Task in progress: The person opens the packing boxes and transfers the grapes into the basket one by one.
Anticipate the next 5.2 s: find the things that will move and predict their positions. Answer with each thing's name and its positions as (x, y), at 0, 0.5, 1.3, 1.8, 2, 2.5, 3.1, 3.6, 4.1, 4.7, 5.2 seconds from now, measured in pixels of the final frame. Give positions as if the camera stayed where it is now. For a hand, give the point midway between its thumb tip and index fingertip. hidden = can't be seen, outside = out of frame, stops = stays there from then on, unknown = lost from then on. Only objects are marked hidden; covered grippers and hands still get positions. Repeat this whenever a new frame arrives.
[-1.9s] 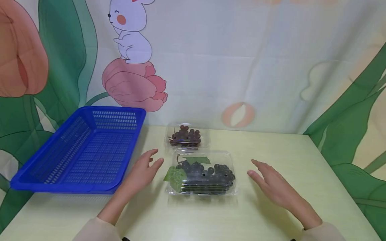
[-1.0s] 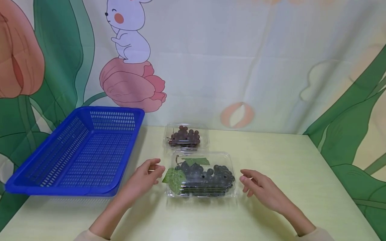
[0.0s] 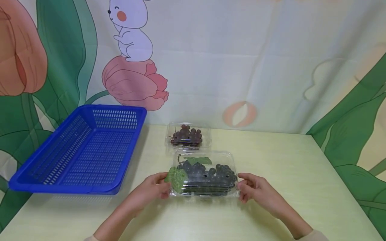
large clear plastic clamshell box: (204, 175) (204, 175) (209, 179) (213, 184) (215, 185) (218, 189) (221, 193) stops
bunch of black grapes with green leaves: (206, 178) (206, 178) (210, 184) (214, 188) (216, 190) (219, 194) (222, 198) stops
left hand: (169, 173) (170, 174) (174, 178) (178, 182) (179, 185) (182, 188) (183, 192) stops
right hand: (228, 172) (228, 174) (231, 177) (236, 182) (237, 185) (242, 191) (244, 196) (245, 198) (246, 199) (247, 193) (238, 190)

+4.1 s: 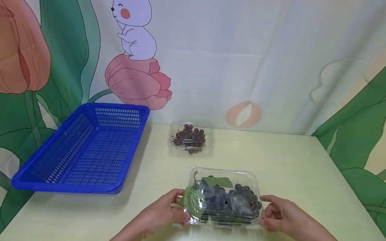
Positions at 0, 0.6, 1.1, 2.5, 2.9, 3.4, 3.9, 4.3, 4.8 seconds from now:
right hand: (250, 201) (251, 195) (242, 191) (198, 195) (189, 195) (183, 199) (182, 205) stops

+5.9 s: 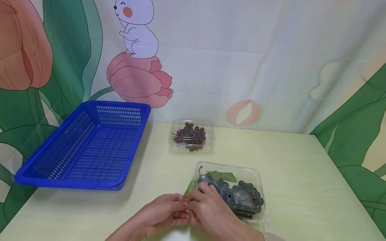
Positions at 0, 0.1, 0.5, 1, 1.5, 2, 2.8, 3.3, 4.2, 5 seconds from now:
right hand: (186, 199) (186, 199) (188, 200) (186, 201) (188, 200) (186, 197) (189, 192) (197, 188) (204, 190) (218, 193)

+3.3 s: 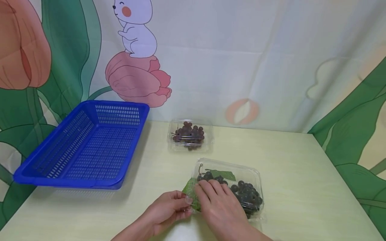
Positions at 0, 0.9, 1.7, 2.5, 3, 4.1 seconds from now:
left hand: (187, 191) (188, 192) (186, 193) (186, 193) (185, 192) (202, 207)
right hand: (196, 186) (203, 188) (216, 191) (234, 192) stops

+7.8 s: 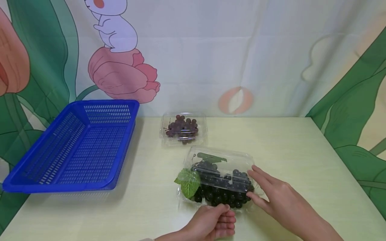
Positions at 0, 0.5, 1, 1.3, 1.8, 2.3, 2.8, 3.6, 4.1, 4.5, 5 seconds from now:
large clear plastic clamshell box: (217, 179) (218, 178) (219, 177) (220, 175) (220, 172) (220, 172) (225, 171) (234, 168) (237, 166) stops
bunch of black grapes with green leaves: (219, 185) (219, 185) (219, 185) (219, 185) (219, 185) (219, 185) (223, 185) (233, 185) stops
left hand: (224, 202) (225, 201) (224, 201) (225, 201) (225, 201) (224, 202) (227, 201) (235, 200) stops
right hand: (237, 176) (240, 165) (243, 156) (244, 146) (244, 141) (246, 139) (251, 138) (263, 134) (266, 128) (265, 125) (264, 125)

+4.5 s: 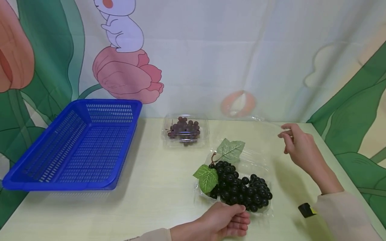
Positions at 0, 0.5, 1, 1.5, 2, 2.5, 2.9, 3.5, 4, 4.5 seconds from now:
right hand: (268, 129) (267, 129) (265, 129) (262, 133) (259, 137) (256, 143) (255, 144) (256, 146) stops

